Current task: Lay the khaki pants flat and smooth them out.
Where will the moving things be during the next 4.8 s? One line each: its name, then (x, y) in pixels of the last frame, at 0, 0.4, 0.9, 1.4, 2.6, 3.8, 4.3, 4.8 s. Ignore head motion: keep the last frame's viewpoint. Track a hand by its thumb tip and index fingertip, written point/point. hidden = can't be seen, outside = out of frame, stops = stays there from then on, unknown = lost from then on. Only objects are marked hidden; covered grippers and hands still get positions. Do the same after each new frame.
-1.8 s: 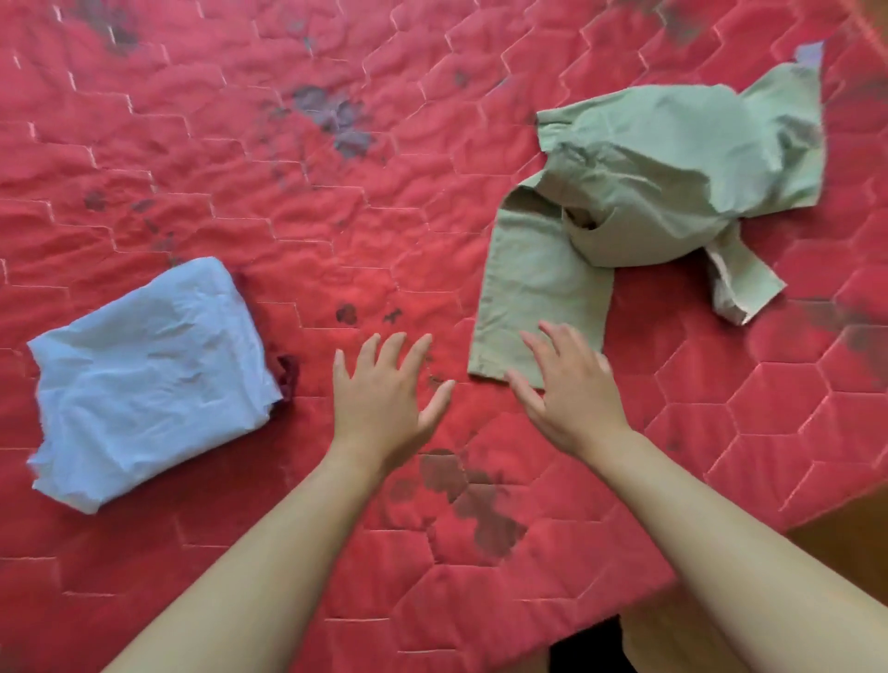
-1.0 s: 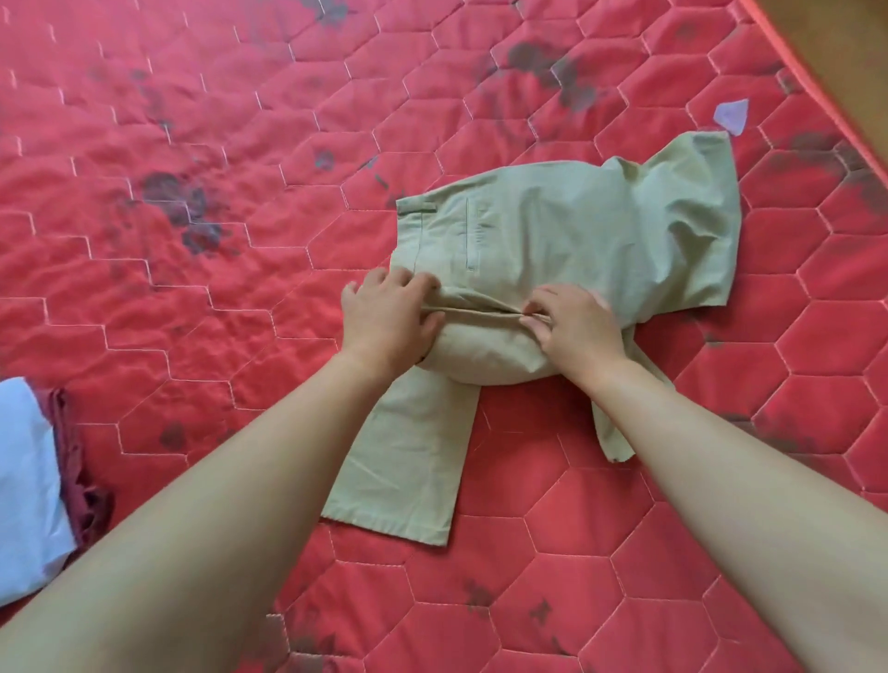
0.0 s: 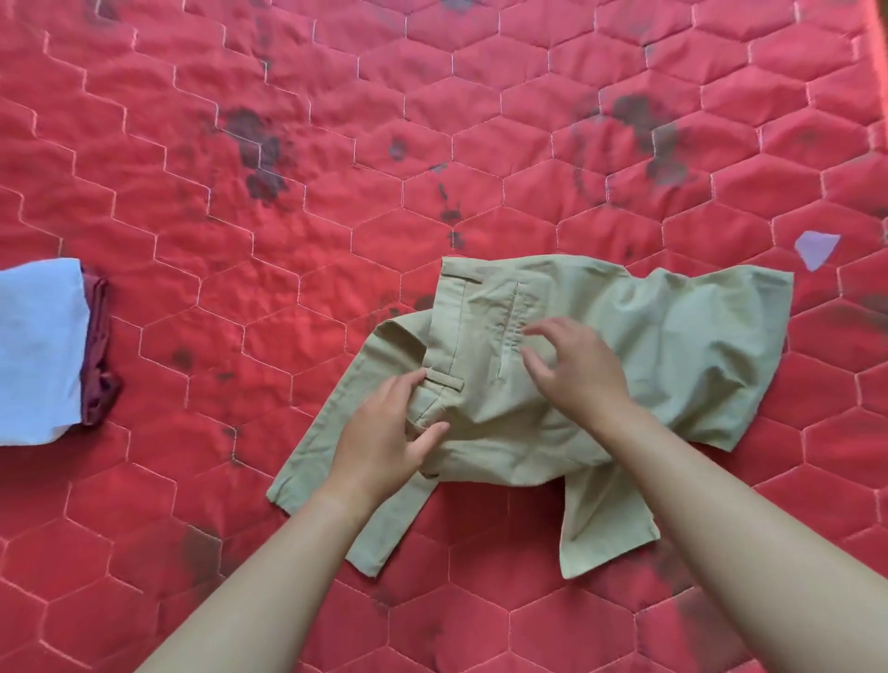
khaki pants: (534, 402) (525, 396) (576, 425) (589, 443) outside (511, 523) (523, 443) (519, 334)
left hand: (449, 423)/(428, 369) (425, 402)/(404, 346) (511, 412)/(487, 349) (525, 440)/(500, 385) outside (274, 491)/(280, 493) (258, 185)/(255, 149) (410, 445)/(396, 404)
right hand: (524, 343)/(524, 325) (480, 314)/(500, 275) (709, 424)/(709, 397) (715, 428)/(715, 424) outside (795, 507)/(796, 504) (864, 211)/outside (567, 427)/(597, 389)

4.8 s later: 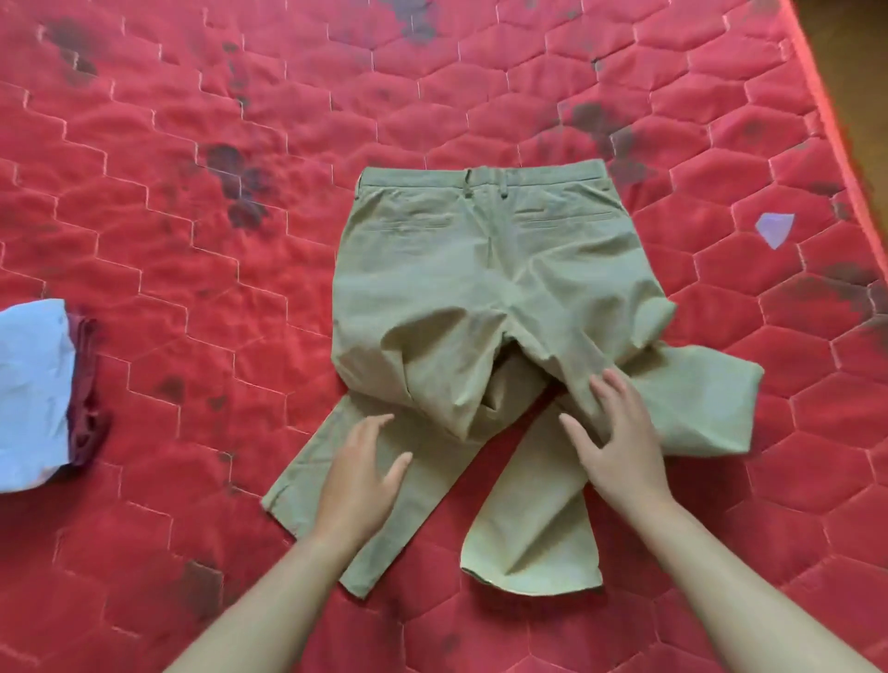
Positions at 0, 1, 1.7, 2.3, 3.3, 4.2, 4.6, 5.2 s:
khaki pants: (506, 333) (504, 355) (447, 483) (554, 485) (487, 310) (522, 347) (531, 356) (534, 373)
left hand: (410, 452)/(392, 413) (374, 487)/(366, 491) outside outside/(453, 640) (459, 350)/(448, 316) (542, 450)/(520, 408) (572, 447)/(539, 402) (542, 470)/(515, 431)
right hand: (562, 418)/(587, 379) (510, 495)/(543, 452) outside outside/(585, 668) (493, 306)/(501, 271) (636, 431)/(673, 375) (657, 453)/(668, 414) (635, 499)/(644, 472)

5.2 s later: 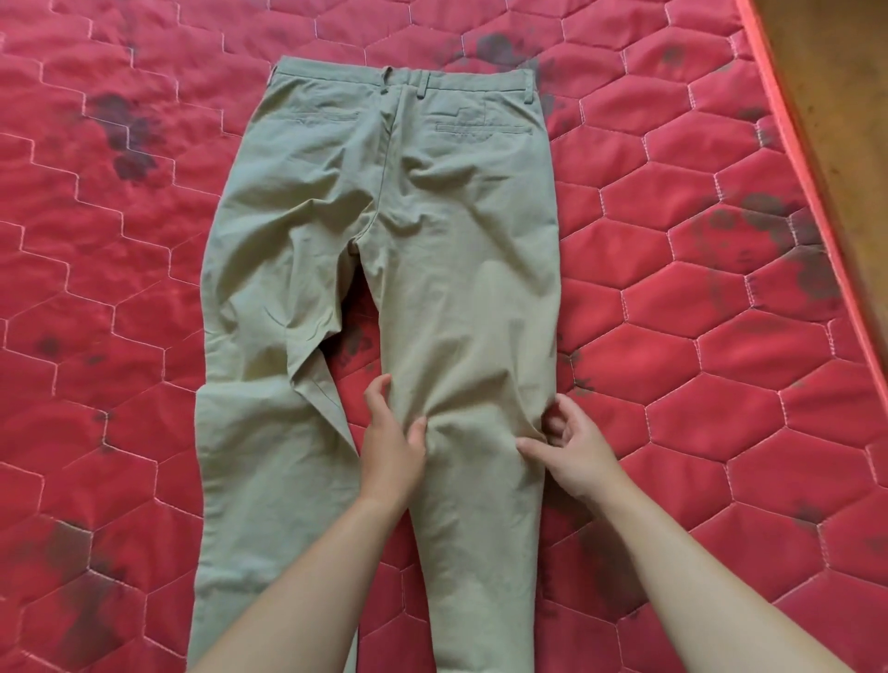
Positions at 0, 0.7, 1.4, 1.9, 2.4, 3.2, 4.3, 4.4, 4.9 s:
khaki pants: (409, 312) (399, 338) (395, 356) (412, 360) (402, 343) (388, 342) (440, 315) (443, 319) (447, 339)
left hand: (418, 416)/(391, 376) (419, 482)/(410, 467) (413, 528)/(386, 481) (383, 507)/(369, 459) (223, 423)/(193, 388) (303, 359)/(299, 318) (422, 256)/(400, 261) (410, 263)/(406, 270) (446, 354)/(429, 292)
right hand: (513, 443)/(521, 414) (494, 489)/(489, 454) (495, 601)/(511, 568) (504, 508)/(533, 469) (303, 394)/(314, 383) (403, 315)/(413, 284) (498, 353)/(510, 315) (511, 348)/(517, 316) (576, 380)/(611, 356)

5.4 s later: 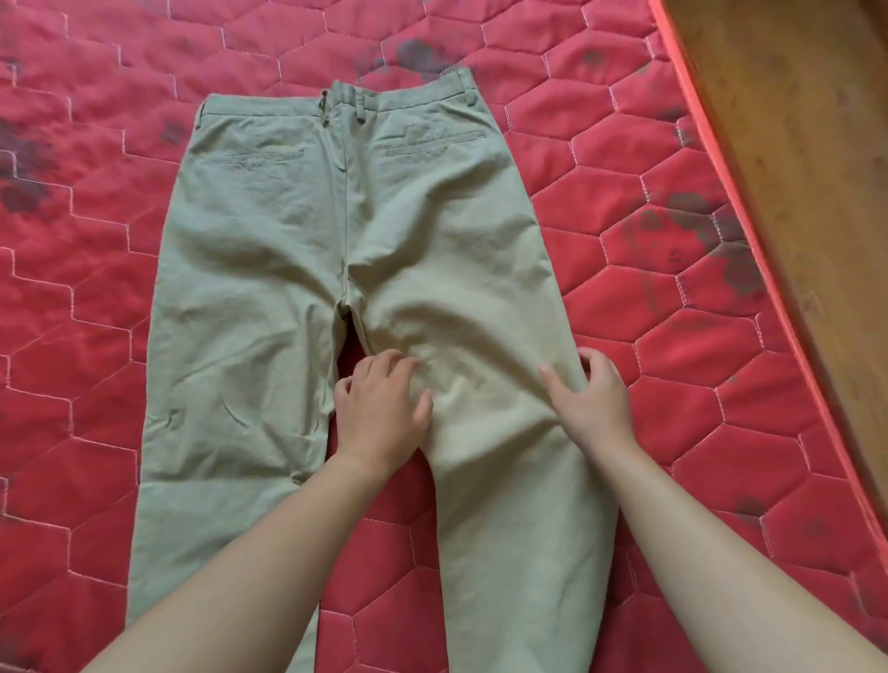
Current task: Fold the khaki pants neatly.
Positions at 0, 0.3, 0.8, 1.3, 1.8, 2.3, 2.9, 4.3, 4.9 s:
khaki pants: (409, 347) (422, 386) (409, 358) (249, 387) (219, 371) (225, 422) (214, 499) (122, 579) (135, 559)
left hand: (426, 387)/(415, 357) (451, 312)/(442, 294) (550, 300)/(529, 300) (183, 354)/(183, 346) (151, 275)/(139, 245) (166, 444)/(153, 417) (224, 560)/(227, 571) outside outside
right hand: (543, 367)/(564, 354) (560, 347)/(573, 329) (594, 398)/(603, 359) (332, 354)/(343, 305) (286, 352)/(308, 311) (246, 495)/(312, 433) (324, 612)/(314, 612) outside outside

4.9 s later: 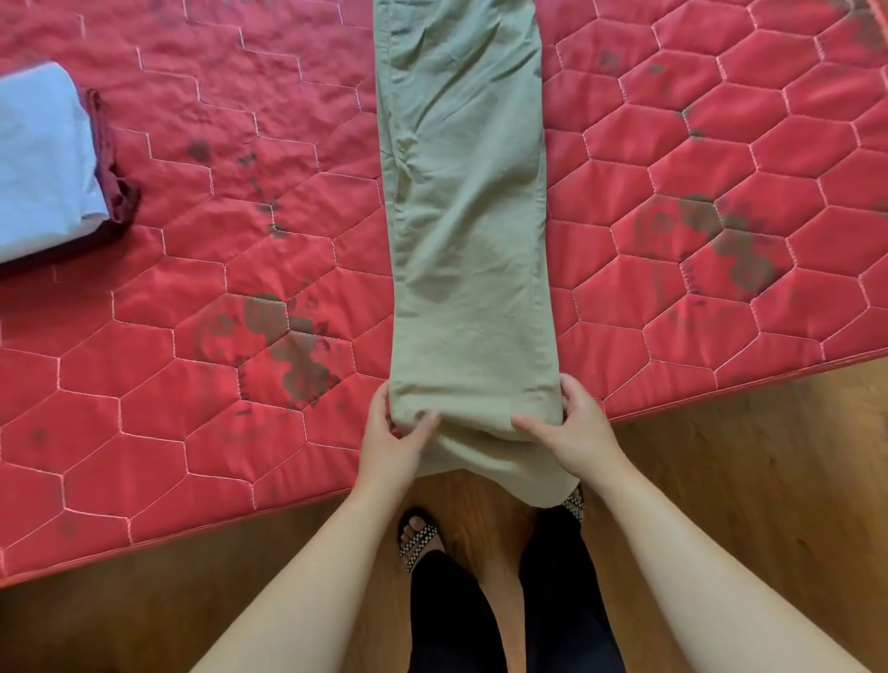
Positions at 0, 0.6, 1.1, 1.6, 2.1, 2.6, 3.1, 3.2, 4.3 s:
khaki pants: (465, 173) (469, 181) (465, 179) (459, 161) (469, 127) (465, 41) (463, 57) (463, 57) (458, 3)
left hand: (435, 411)/(410, 379) (415, 425)/(388, 401) (424, 405)/(395, 376) (394, 260)/(385, 232) (429, 244)/(401, 233) (410, 62)/(374, 52) (419, 56)/(413, 49) (424, 112)/(417, 98) outside
right hand: (510, 418)/(528, 380) (526, 407)/(561, 370) (518, 391)/(546, 343) (539, 250)/(563, 202) (523, 239)/(549, 211) (531, 100)/(566, 77) (528, 40)/(523, 23) (505, 67)/(511, 47) outside

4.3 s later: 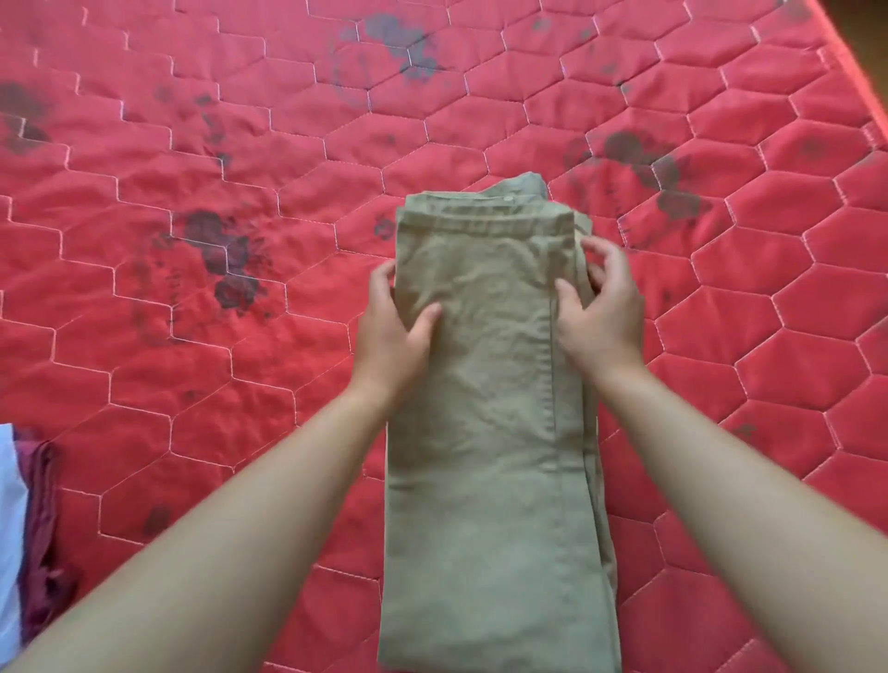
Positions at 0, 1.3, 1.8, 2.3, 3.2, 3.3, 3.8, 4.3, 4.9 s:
khaki pants: (493, 416) (504, 535) (522, 608) outside (508, 517) (517, 515) (515, 488) (514, 499) outside
left hand: (436, 304)/(403, 261) outside/(395, 664) outside outside (430, 471)/(382, 420) (439, 446)/(395, 392) (451, 424)/(411, 376) (443, 475)/(383, 437) outside
right hand: (560, 283)/(574, 240) outside/(629, 662) outside outside (561, 444)/(558, 404) (591, 429)/(590, 390) (548, 441)/(558, 389) (562, 460)/(584, 408) outside/(336, 665)

